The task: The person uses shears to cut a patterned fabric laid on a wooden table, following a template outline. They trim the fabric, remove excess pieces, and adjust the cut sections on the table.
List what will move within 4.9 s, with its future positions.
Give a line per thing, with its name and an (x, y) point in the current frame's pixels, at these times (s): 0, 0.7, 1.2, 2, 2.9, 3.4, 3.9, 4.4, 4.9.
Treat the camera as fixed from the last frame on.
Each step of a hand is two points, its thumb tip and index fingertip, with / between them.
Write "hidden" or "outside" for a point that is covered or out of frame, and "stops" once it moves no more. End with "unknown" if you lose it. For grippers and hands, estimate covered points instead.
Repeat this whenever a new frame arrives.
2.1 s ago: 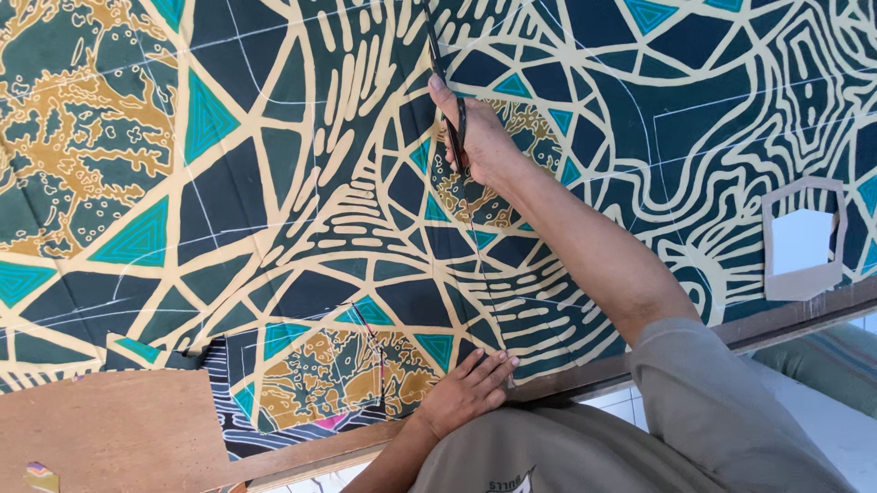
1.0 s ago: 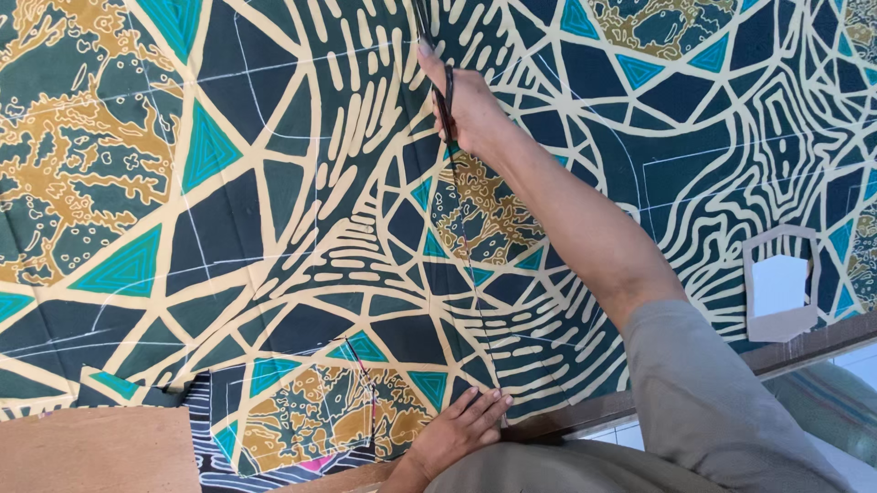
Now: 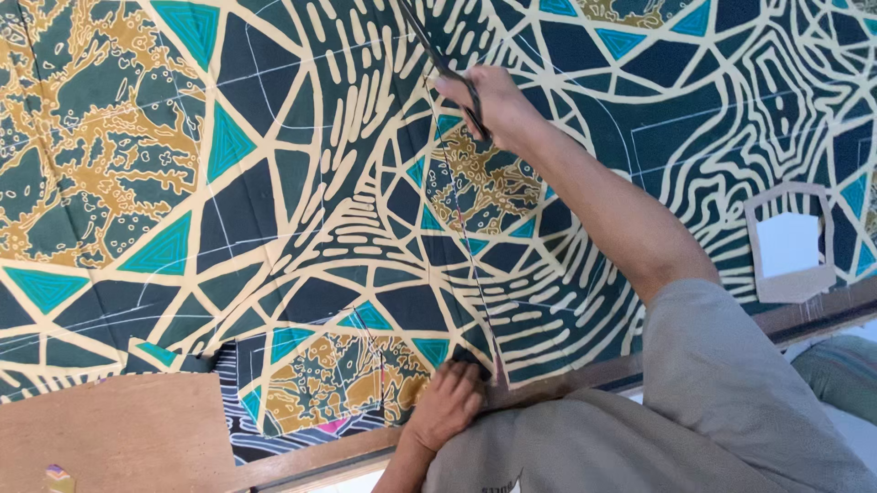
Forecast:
black shears: (445, 71) (642, 439) (615, 457) (591, 420) (585, 388) (583, 363) (585, 343) (588, 326) (601, 306)
large green patterned fabric section with pink underlayer: (226, 205) (252, 259) (288, 256) stops
left hand: (477, 399)/(477, 387) (369, 396)/(357, 385) (554, 382)/(560, 371) (562, 372)/(578, 358) (552, 369)/(576, 355) (552, 367)/(573, 357) (551, 364)/(567, 359) (583, 285)/(588, 244) (582, 294)/(583, 247)
right hand: (440, 84)/(457, 105) (641, 463)/(642, 485) (621, 477)/outside (588, 446)/(586, 457) (580, 407)/(576, 426) (576, 384)/(568, 400) (580, 357)/(566, 377) (586, 344)/(565, 361) (599, 320)/(576, 337)

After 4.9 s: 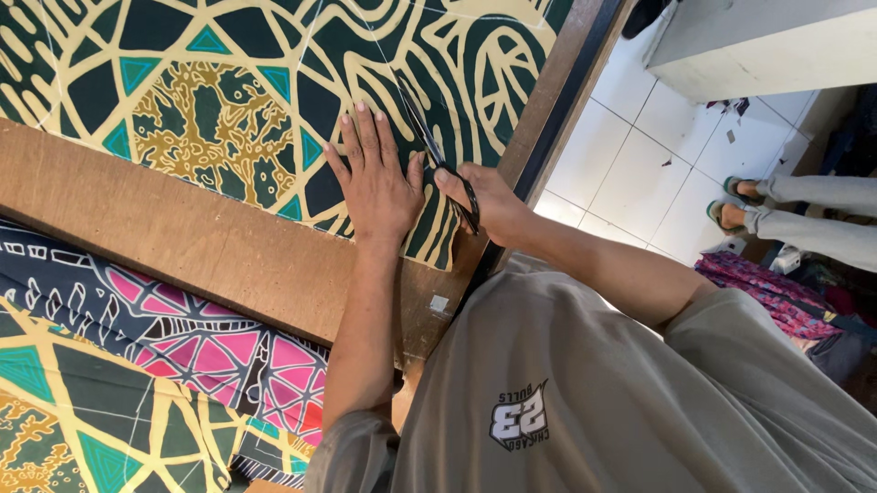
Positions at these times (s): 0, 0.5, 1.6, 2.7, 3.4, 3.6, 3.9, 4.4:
black shears: (437, 153) (424, 131) (414, 68) (397, 13) outside outside outside outside
left hand: (419, 155)/(376, 114) (418, 156)/(374, 113) (422, 157)/(386, 114) (420, 155)/(388, 115) (388, 109)/(373, 90) (361, 32)/(305, 4) (370, 32)/(307, 12) (367, 28)/(306, 14)
right hand: (442, 171)/(450, 196) (426, 140)/(435, 169) (419, 77)/(436, 105) (411, 21)/(442, 50) outside/(425, 20) (411, 17)/(436, 30) (412, 13)/(434, 29) outside

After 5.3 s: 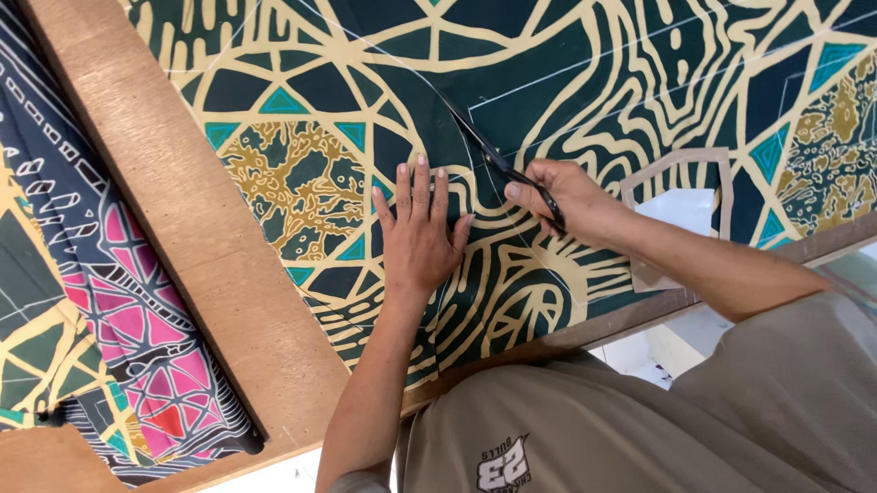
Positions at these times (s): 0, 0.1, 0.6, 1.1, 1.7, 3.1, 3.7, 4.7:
black shears: (502, 164) (502, 152) (480, 119) (458, 92) (423, 75) (322, 32) (276, 13) (547, 247)
curved green fabric panel with gold medallion: (299, 185) (299, 185) (299, 185) (299, 185) (299, 185) (299, 185) (299, 185) (283, 271)
left hand: (468, 215)/(440, 169) (468, 216)/(440, 172) (467, 219)/(442, 171) (467, 216)/(441, 170) (467, 216)/(442, 171) (466, 218)/(441, 173) (463, 220)/(437, 172) (392, 312)/(377, 278)
right hand: (503, 188)/(525, 204) (502, 173)/(524, 190) (489, 147)/(518, 159) (473, 121)/(508, 129) (430, 103)/(466, 112) (306, 46)/(345, 82) outside/(286, 43) (559, 275)/(571, 282)

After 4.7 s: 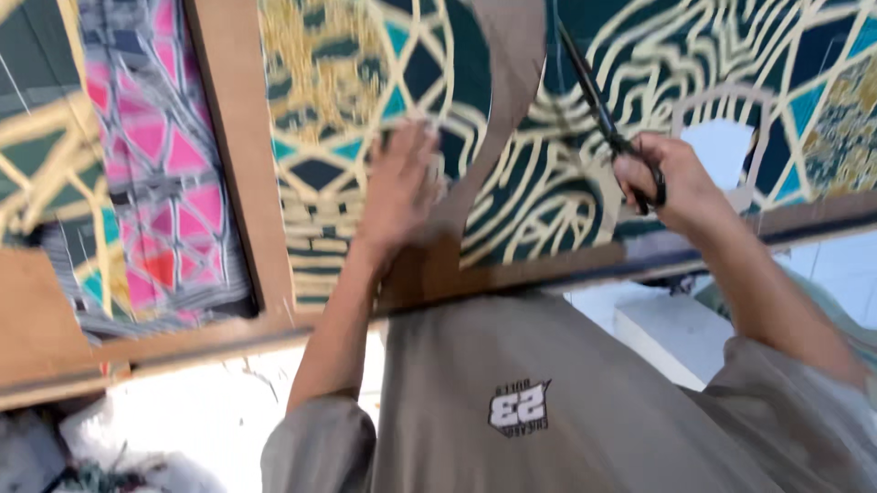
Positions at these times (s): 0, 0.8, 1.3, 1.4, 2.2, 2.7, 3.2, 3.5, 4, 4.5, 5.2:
black shears: (611, 134) (449, 286) (440, 281) (438, 277) (408, 262) (392, 259) (390, 250) (381, 223) (369, 211) (412, 244) (589, 145)
curved green fabric panel with gold medallion: (349, 89) (332, 215) (332, 215) (332, 215) (332, 215) (332, 215) (332, 215) (332, 215) (332, 215) (332, 215) (364, 144)
small green striped fabric scrap: hidden hidden hidden hidden (337, 251) (337, 251) (337, 251) (338, 252) (342, 254) (373, 288) hidden
left hand: (436, 184)/(433, 136) (377, 286)/(375, 271) (376, 288)/(374, 275) (377, 291)/(375, 276) (378, 288)/(373, 277) (374, 290)/(370, 277) (374, 286)/(363, 283) (372, 288)/(364, 282) (375, 289)/(367, 279) (404, 305)/(394, 308) (396, 283)/(402, 274)
right hand: (618, 163)/(625, 177) (461, 315)/(484, 304) (453, 312)/(478, 302) (453, 309)/(475, 301) (417, 290)/(440, 283) (404, 286)/(428, 279) (409, 273)/(432, 268) (401, 244)/(426, 222) (395, 231)/(417, 200) (444, 268)/(460, 241) (606, 176)/(623, 181)

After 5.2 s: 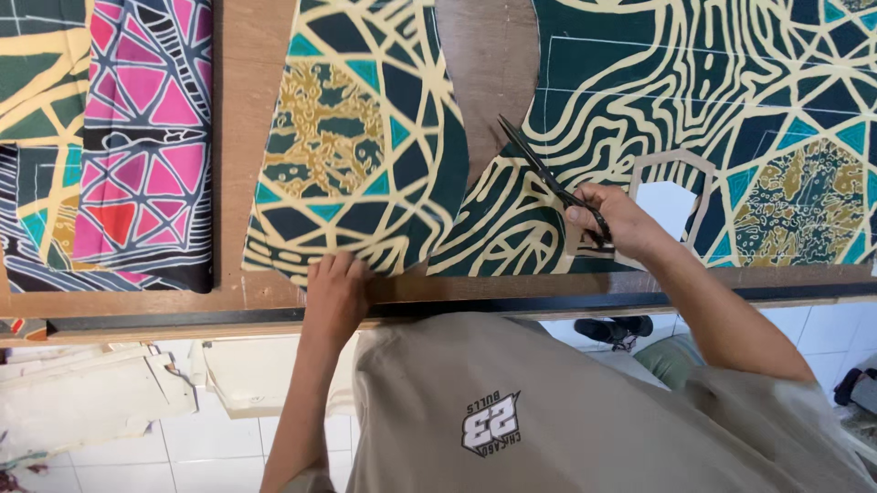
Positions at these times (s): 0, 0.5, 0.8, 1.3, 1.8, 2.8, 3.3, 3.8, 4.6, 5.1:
black shears: (552, 182) (491, 124) (477, 120) (479, 120) (458, 119) (423, 124) (419, 123) (406, 129) (373, 152) (363, 138)
curved green fabric panel with gold medallion: (349, 144) (343, 210) (330, 235) stops
left hand: (355, 281)/(362, 273) (373, 237)/(366, 216) (402, 167)/(377, 137) (400, 165)/(372, 139) (402, 165)/(369, 136) (402, 166)/(368, 135) (372, 156)/(338, 129) (354, 156)/(321, 127) (351, 157)/(314, 127) (350, 159)/(314, 128)
right hand: (564, 211)/(577, 220) (517, 149)/(535, 136) (507, 148)/(521, 126) (506, 145)/(529, 126) (488, 147)/(510, 125) (445, 148)/(469, 130) (445, 150)/(468, 134) (422, 158)/(446, 147) (383, 182)/(408, 179) (381, 164)/(397, 166)

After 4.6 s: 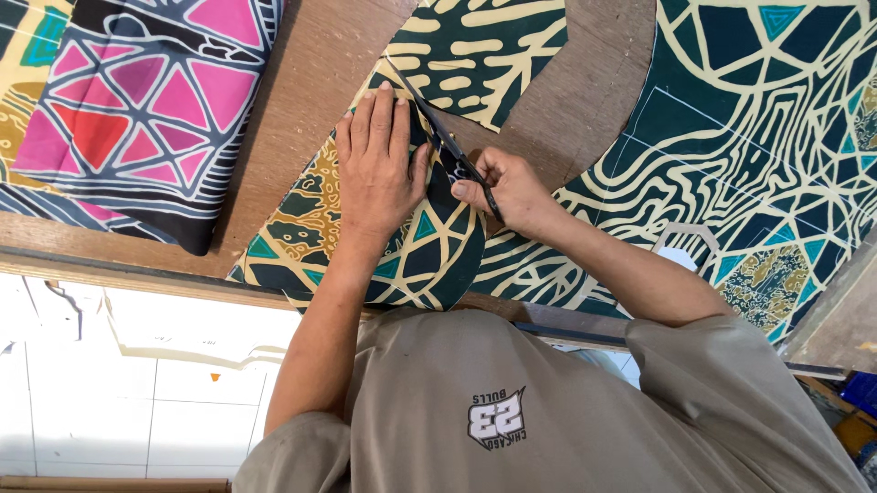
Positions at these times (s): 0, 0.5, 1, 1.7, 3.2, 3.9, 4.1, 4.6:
black shears: (449, 148) (438, 126) (583, 83) (586, 127) hidden hidden hidden hidden
curved green fabric panel with gold medallion: (349, 219) (349, 219) (358, 155) (353, 141) (366, 144) (369, 176) (381, 183) (381, 174)
left hand: (425, 147)/(399, 101) (421, 148)/(395, 101) (447, 98)/(444, 63) (460, 228)/(454, 233) (465, 228)/(467, 223) (309, 220)/(324, 218) (362, 223)/(361, 227) (344, 173)/(343, 148)
right hand: (456, 188)/(477, 189) (455, 164)/(466, 169) (571, 101)/(600, 66) (492, 241)/(499, 222) (475, 215)/(485, 198) (483, 218)/(489, 206) (484, 217)/(491, 204) (474, 226)/(491, 213)

